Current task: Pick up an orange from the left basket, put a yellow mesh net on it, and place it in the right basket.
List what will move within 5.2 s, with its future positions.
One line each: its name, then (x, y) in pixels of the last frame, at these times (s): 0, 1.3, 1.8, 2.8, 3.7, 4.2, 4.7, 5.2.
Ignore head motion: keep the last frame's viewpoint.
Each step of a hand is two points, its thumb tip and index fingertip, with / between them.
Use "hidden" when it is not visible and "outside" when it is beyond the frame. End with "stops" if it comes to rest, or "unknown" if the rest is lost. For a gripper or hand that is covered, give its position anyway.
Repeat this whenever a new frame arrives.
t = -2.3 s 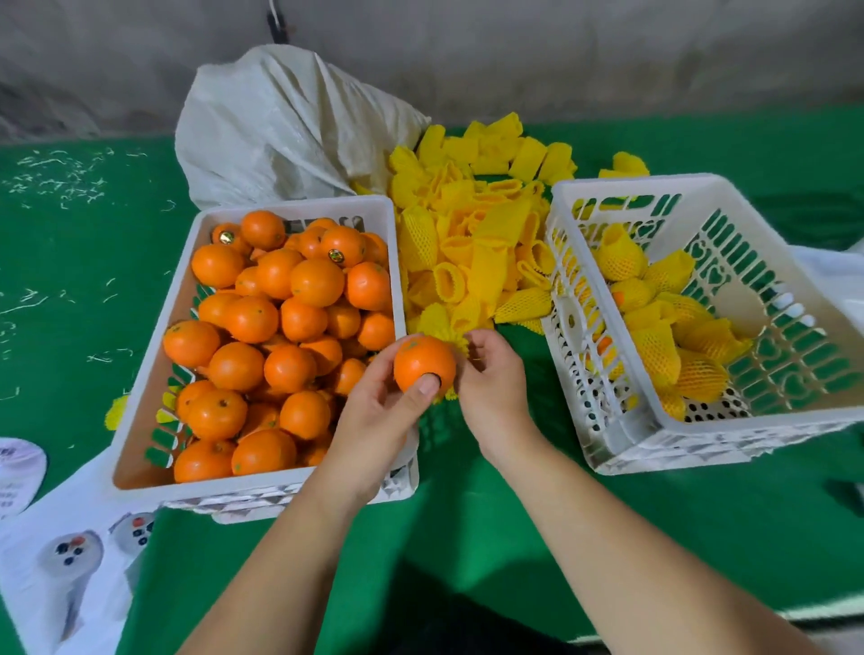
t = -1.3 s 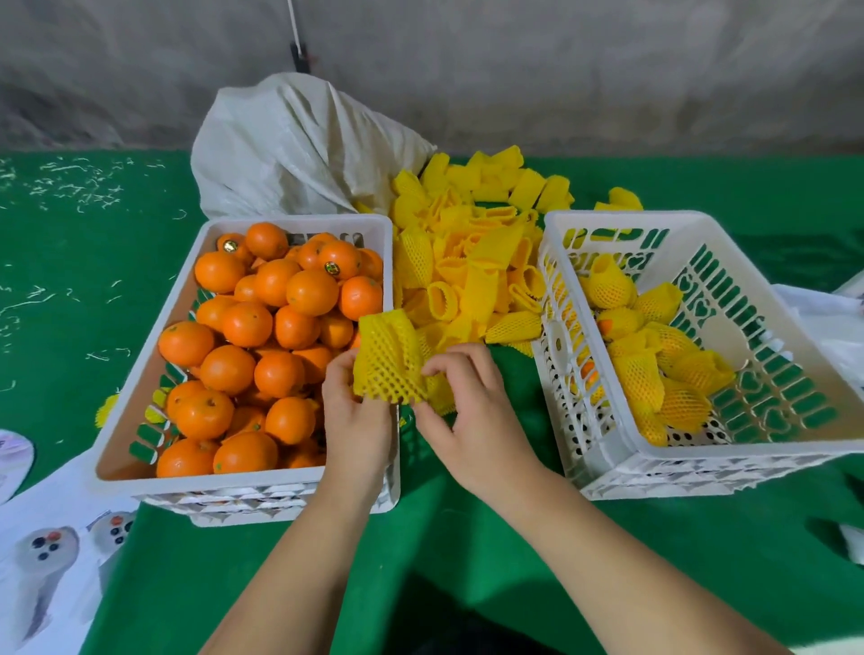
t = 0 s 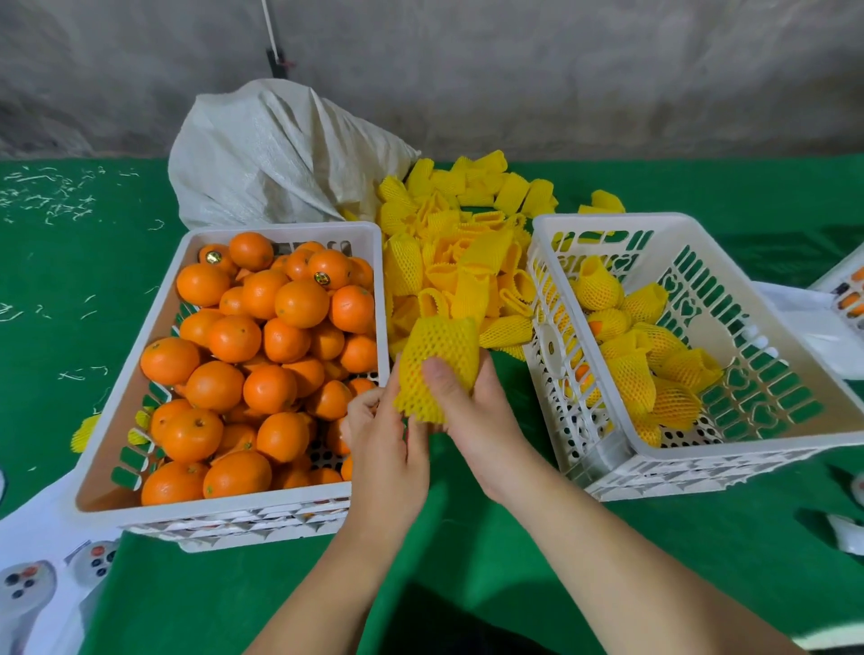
yellow mesh net: (439, 367) (644, 306) stops
orange: hidden hidden (365, 471) (366, 361) (437, 390) (401, 384) (403, 373) (417, 377)
yellow mesh net: hidden (433, 389) (433, 389) (462, 403) (443, 346) (408, 353) (408, 346) (420, 361)
left hand: (414, 409)/(411, 371) (360, 456)/(364, 427) (362, 472)/(374, 431) (384, 369)/(356, 339) (448, 401)/(430, 363) (437, 383)/(399, 350) (421, 384)/(403, 349) (435, 394)/(407, 347)
right hand: (416, 363)/(440, 333) (467, 440)/(457, 410) (449, 434)/(449, 406) (485, 413)/(479, 403) (454, 357)/(449, 351) (434, 380)/(427, 368) (462, 364)/(442, 348) (462, 386)/(445, 347)

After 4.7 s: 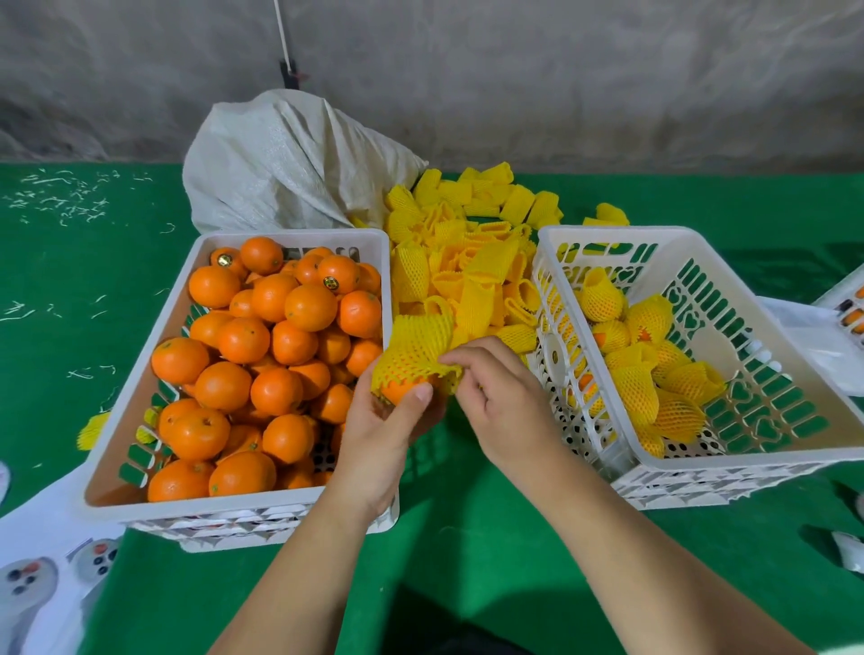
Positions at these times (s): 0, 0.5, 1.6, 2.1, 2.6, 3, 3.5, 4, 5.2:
orange: (409, 377) (424, 380) (644, 322) hidden hidden hidden hidden hidden hidden
yellow mesh net: (414, 351) (426, 366) (642, 320) (625, 327) (610, 334) stops
orange: hidden hidden hidden hidden hidden hidden (363, 444) (457, 435) (405, 390)
yellow mesh net: (468, 372) (468, 372) (468, 372) (468, 372) (468, 372) (468, 372) (447, 403) (448, 365) (410, 347)
left hand: (427, 388)/(409, 353) (441, 398)/(414, 351) (359, 429)/(356, 400) unknown
right hand: (468, 369)/(449, 353) (467, 390)/(452, 351) (611, 314)/(641, 304) (555, 383)/(567, 319) (497, 430)/(490, 390) (472, 414)/(469, 384) (468, 402)/(478, 379) (455, 381)/(465, 377) (444, 397)/(441, 369)

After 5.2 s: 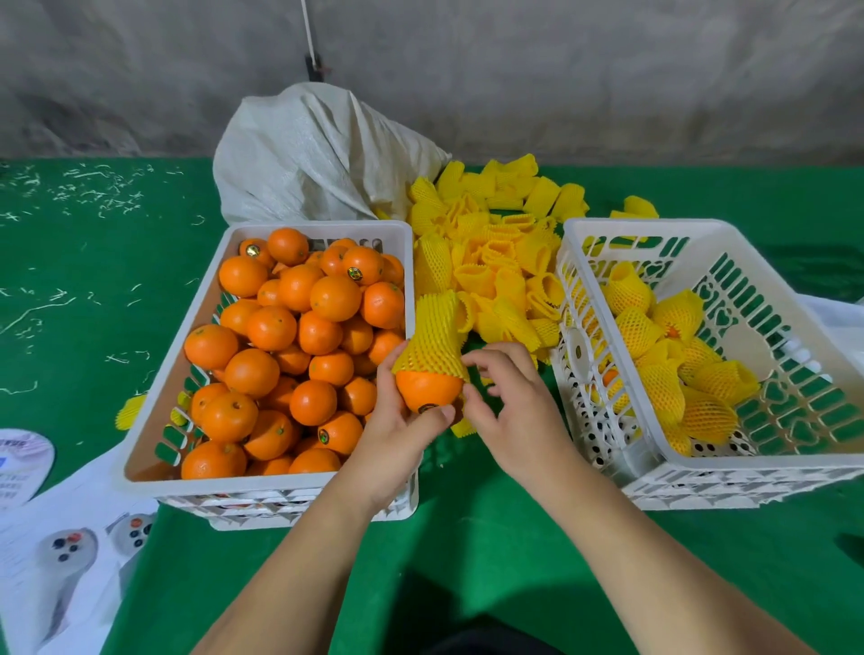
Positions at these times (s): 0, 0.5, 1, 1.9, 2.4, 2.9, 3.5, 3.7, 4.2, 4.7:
orange: (428, 380) (422, 371) (442, 374) (435, 370) (437, 368) (466, 382) (680, 346) hidden hidden hidden
yellow mesh net: (433, 338) (435, 351) (453, 355) (437, 366) (439, 371) (466, 389) (680, 343) hidden hidden hidden
left hand: (453, 404)/(417, 342) (444, 387)/(419, 354) (457, 386)/(439, 357) (448, 396)/(412, 342) (448, 375)/(428, 352) (475, 409)/(440, 348) (385, 392)/(387, 370) (367, 450)/(380, 416) (368, 463)/(399, 413) (389, 477)/(400, 422)
right hand: (467, 387)/(464, 360) (455, 412)/(466, 374) (488, 385)/(473, 368) (455, 417)/(467, 382) (464, 401)/(470, 389) (458, 382)/(482, 349) (650, 338)/(684, 324) (606, 346)/(640, 318) (485, 462)/(479, 442) (483, 445)/(470, 426)

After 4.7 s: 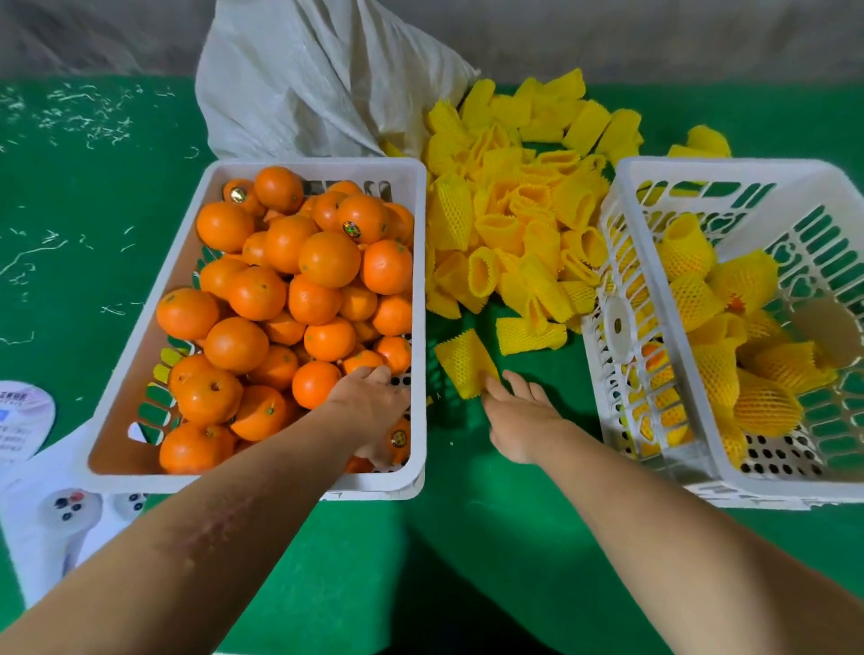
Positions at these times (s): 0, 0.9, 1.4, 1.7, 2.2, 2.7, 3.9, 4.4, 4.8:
orange: (387, 435) (466, 373) (464, 408) (490, 448) (444, 371) (458, 382) (424, 355) (467, 380) (574, 353)
yellow mesh net: (467, 363) (480, 339) (512, 351) (516, 340) (485, 339) (467, 335) (425, 347) (467, 385) (572, 362)
left hand: (393, 458)/(407, 396) (479, 411)/(473, 356) (485, 456)/(481, 365) (510, 510)/(522, 397) (488, 390)/(430, 339) (461, 389)/(468, 360) (425, 392)/(414, 343) (473, 424)/(444, 360) (484, 437)/(456, 335)
right hand: (498, 424)/(485, 401) (481, 364)/(490, 334) (529, 353)/(546, 350) (517, 362)/(533, 353) (489, 395)/(491, 381) (506, 396)/(499, 353) (463, 415)/(478, 352) (484, 375)/(476, 341) (548, 359)/(584, 306)

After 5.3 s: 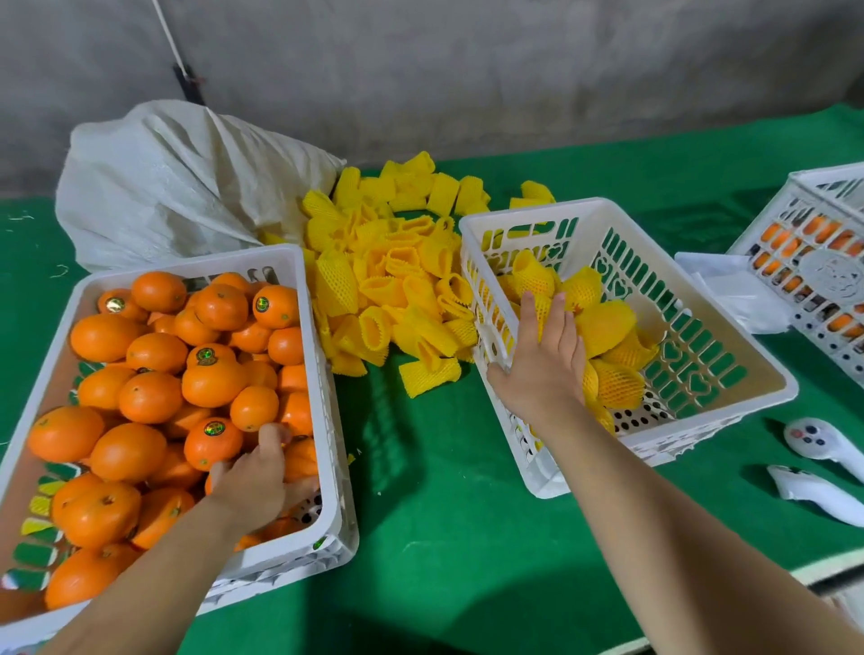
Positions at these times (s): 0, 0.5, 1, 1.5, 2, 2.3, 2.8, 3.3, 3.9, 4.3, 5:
orange: (542, 337) (620, 306) stops
yellow mesh net: (605, 327) (621, 311) stops
orange: (300, 461) (289, 471) (314, 428) (320, 430) (323, 421) (321, 421) (313, 428) (320, 436) (317, 418) (336, 401) (322, 406)
yellow mesh net: (429, 375) (429, 375) (429, 375) (429, 375) (402, 395) (383, 408) (369, 393) (371, 353) (333, 365) (337, 365) (324, 373)
left hand: (303, 474)/(287, 443) (311, 494)/(287, 447) (342, 448)/(294, 408) (345, 450)/(303, 396) (350, 434)/(298, 388) (350, 432)/(297, 389) (327, 436)/(293, 387) (314, 440)/(321, 386) (335, 409)/(277, 386) (350, 421)/(318, 378) (320, 407)/(312, 383)
right hand: (488, 360)/(533, 293) (439, 396)/(440, 368) (452, 379)/(437, 363) (365, 391)/(364, 382) (382, 493)/(363, 456) (367, 424)/(369, 413) (359, 397)/(355, 382) (371, 376)/(384, 374) (355, 401)/(347, 392) (375, 381)/(355, 362) (362, 392)/(346, 364)

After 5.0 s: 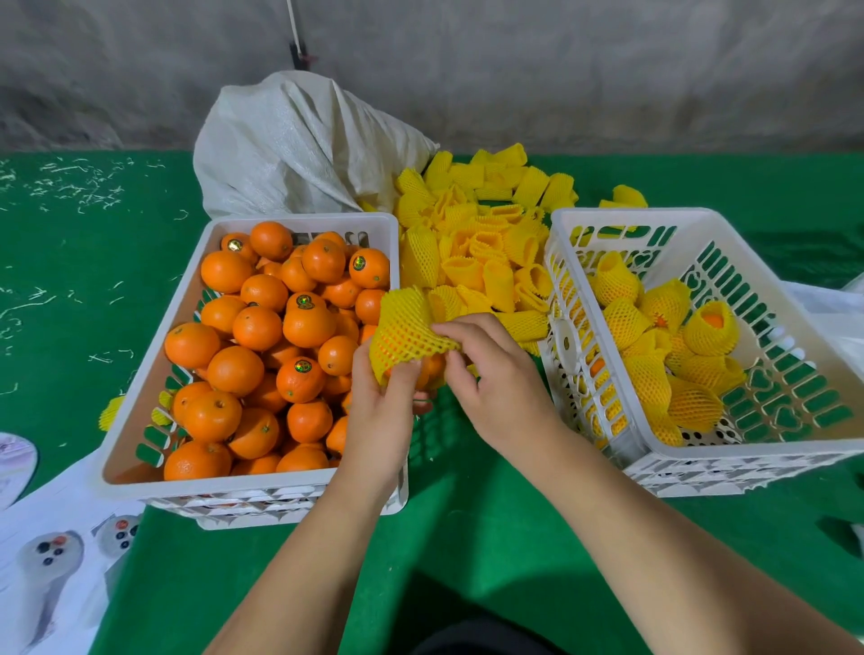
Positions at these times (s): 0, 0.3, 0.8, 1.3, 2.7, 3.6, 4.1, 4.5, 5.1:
orange: (412, 358) (400, 337) (414, 339) (483, 334) hidden hidden hidden hidden hidden
yellow mesh net: (408, 334) (405, 336) (422, 336) (481, 331) (645, 342) stops
orange: hidden hidden hidden hidden (371, 408) (376, 360) (401, 357) (421, 374) (417, 381)
yellow mesh net: (496, 352) (496, 352) (496, 352) (496, 352) (496, 352) (496, 352) (472, 350) (413, 314) (440, 345)
left hand: (413, 357)/(403, 338) (391, 349)/(397, 348) (422, 359)/(394, 315) (476, 403)/(425, 321) (373, 408)/(367, 365) (400, 368)/(357, 334) (424, 376)/(385, 330) (433, 387)/(412, 336) (418, 377)/(417, 339)
right hand: (452, 351)/(441, 323) (439, 383)/(435, 366) (450, 383)/(440, 365) (448, 361)/(505, 295) (520, 402)/(519, 355) (502, 385)/(512, 362) (492, 381)/(495, 367) (445, 333)/(447, 309) (452, 360)/(439, 361)

